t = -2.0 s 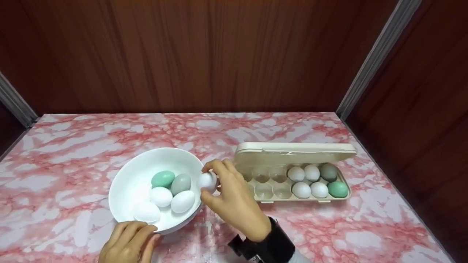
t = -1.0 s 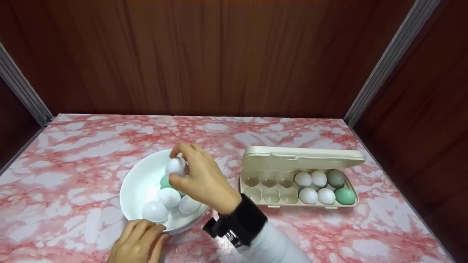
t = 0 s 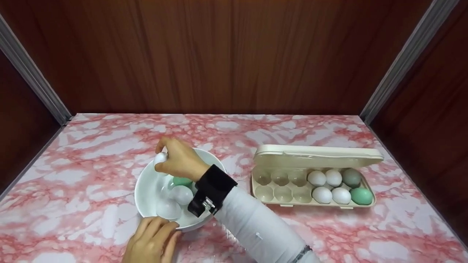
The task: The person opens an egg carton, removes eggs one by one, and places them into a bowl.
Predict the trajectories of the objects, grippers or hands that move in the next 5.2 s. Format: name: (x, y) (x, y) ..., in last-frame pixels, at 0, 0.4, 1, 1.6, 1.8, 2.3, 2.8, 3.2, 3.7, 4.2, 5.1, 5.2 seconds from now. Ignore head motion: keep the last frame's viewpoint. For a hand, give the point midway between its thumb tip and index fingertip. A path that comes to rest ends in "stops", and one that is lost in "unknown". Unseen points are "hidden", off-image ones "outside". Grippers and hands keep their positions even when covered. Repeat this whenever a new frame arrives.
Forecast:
white egg: (161, 159) (166, 175) (166, 182) stops
right hand: (162, 159) (167, 169) (169, 175) (173, 167) (171, 159) (192, 146) (270, 157) (316, 164) (333, 170) (325, 192) stops

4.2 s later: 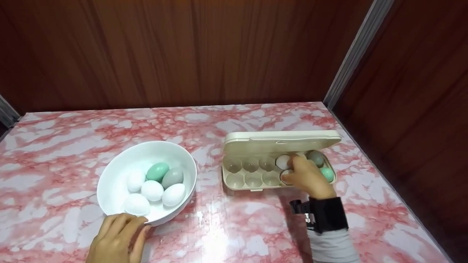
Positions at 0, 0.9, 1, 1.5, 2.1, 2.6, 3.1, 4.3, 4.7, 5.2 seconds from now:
white egg: (287, 176) (284, 175) (284, 175) (285, 171) (279, 166) (269, 166) (258, 169) (222, 185) (212, 186) (202, 182)
right hand: (291, 174) (290, 173) (290, 175) (291, 173) (285, 165) (273, 163) (260, 167) (227, 183) (216, 183) (204, 178)

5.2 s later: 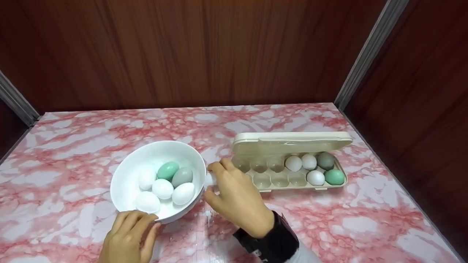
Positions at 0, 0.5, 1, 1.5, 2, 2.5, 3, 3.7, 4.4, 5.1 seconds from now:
white egg: (211, 181) (188, 169) (175, 154) (164, 144) (156, 163) (156, 164) (158, 164) (157, 167) (157, 171) (157, 171)
right hand: (213, 177) (192, 166) (176, 153) (164, 143) (158, 156) (160, 156) (163, 157) (169, 160) (167, 155) (177, 145)

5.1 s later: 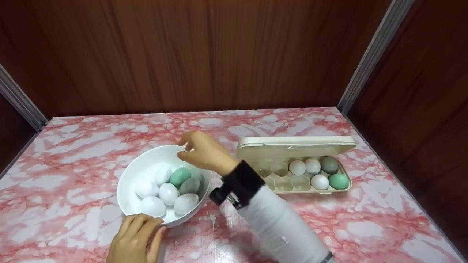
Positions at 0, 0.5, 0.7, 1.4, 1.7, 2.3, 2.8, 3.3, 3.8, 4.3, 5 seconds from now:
right hand: (183, 149) (222, 157) (242, 158) (290, 154) (293, 155) (298, 162) (297, 163) (300, 162) (300, 161) (299, 161) (293, 159)

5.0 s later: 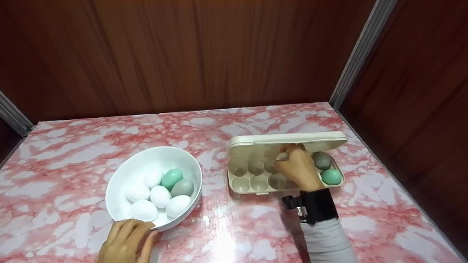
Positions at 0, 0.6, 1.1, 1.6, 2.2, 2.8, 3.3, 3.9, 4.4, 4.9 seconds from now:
white egg: (282, 159) (271, 160) (261, 163) (249, 168) (229, 177) (219, 181) (198, 179) (179, 172) (157, 157) (146, 151)
right hand: (285, 157) (273, 159) (261, 162) (251, 167) (232, 177) (220, 182) (200, 179) (179, 173) (158, 158) (145, 150)

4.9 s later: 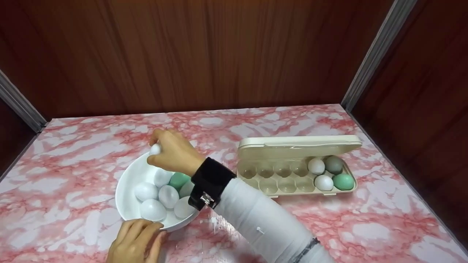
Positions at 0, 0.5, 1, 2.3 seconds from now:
white egg: (156, 150) (148, 161) (146, 173) (152, 178)
right hand: (155, 150) (150, 160) (149, 168) (156, 160)

